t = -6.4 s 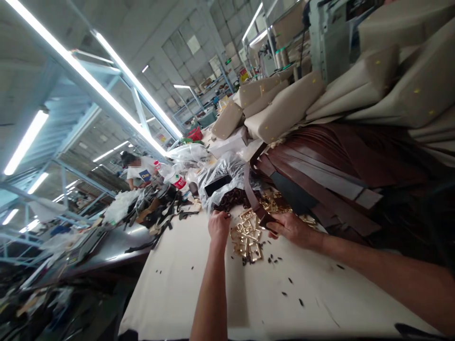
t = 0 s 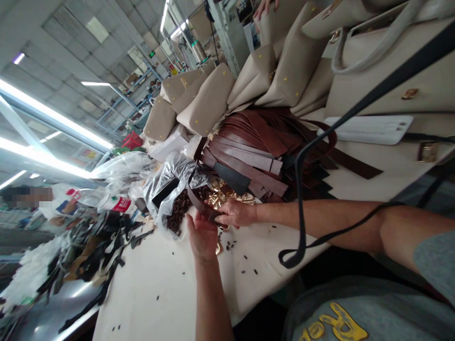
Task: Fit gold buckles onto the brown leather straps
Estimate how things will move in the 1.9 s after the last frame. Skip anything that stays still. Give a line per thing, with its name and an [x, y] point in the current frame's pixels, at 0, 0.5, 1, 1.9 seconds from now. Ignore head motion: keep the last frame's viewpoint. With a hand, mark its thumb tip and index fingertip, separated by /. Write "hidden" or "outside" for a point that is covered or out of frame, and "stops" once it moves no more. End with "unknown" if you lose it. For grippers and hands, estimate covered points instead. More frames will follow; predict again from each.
brown leather strap: [197, 201] [189, 202] [186, 201] [188, 205]
left hand: [190, 211]/[203, 204] [204, 210]/[209, 206] [210, 210]/[212, 202] [211, 210]/[214, 202]

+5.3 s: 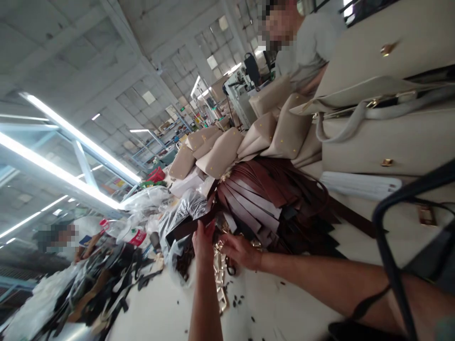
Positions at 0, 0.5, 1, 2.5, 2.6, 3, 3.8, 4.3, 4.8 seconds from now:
brown leather strap: [191, 225] [208, 225] stops
brown leather strap: hidden [247, 268] [263, 278] [243, 254] [249, 249] [285, 230] [294, 222] [304, 219] [312, 223]
left hand: [201, 220]/[206, 220] [247, 288]/[251, 277] unknown

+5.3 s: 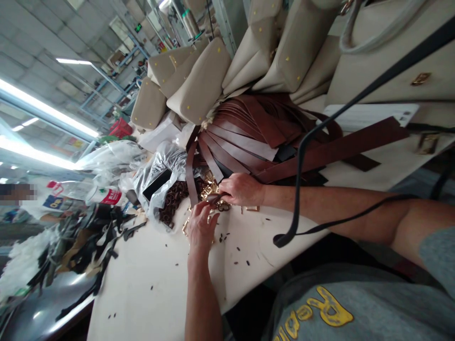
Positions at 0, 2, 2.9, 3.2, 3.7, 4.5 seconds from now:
brown leather strap: [306, 162] [306, 169] [297, 171] [298, 170] [299, 169] [296, 171]
left hand: [215, 213]/[216, 206] [201, 207]/[202, 207] [202, 206]/[203, 206] [203, 209]/[205, 207] [202, 207]/[205, 211] [216, 208]/[208, 197]
right hand: [222, 196]/[223, 195] [220, 194]/[220, 191] [218, 205]/[218, 201] [218, 210]/[220, 207] [217, 211]/[218, 207] [219, 217]/[212, 206]

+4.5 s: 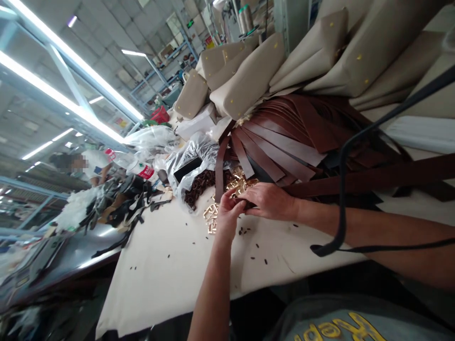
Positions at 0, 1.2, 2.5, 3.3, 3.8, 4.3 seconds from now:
brown leather strap: [345, 183] [340, 185] [344, 185] [338, 191] stops
gold buckle: hidden hidden [211, 203] [227, 186] [233, 188] [240, 190]
left hand: [245, 201]/[237, 190] [210, 215]/[211, 214] [214, 206]/[209, 208] [232, 187]/[230, 187] [225, 186]/[230, 186] [243, 194]/[237, 188]
right hand: [244, 210]/[239, 198] [249, 200]/[247, 197] [250, 202]/[247, 196] [250, 196]/[245, 190] unknown

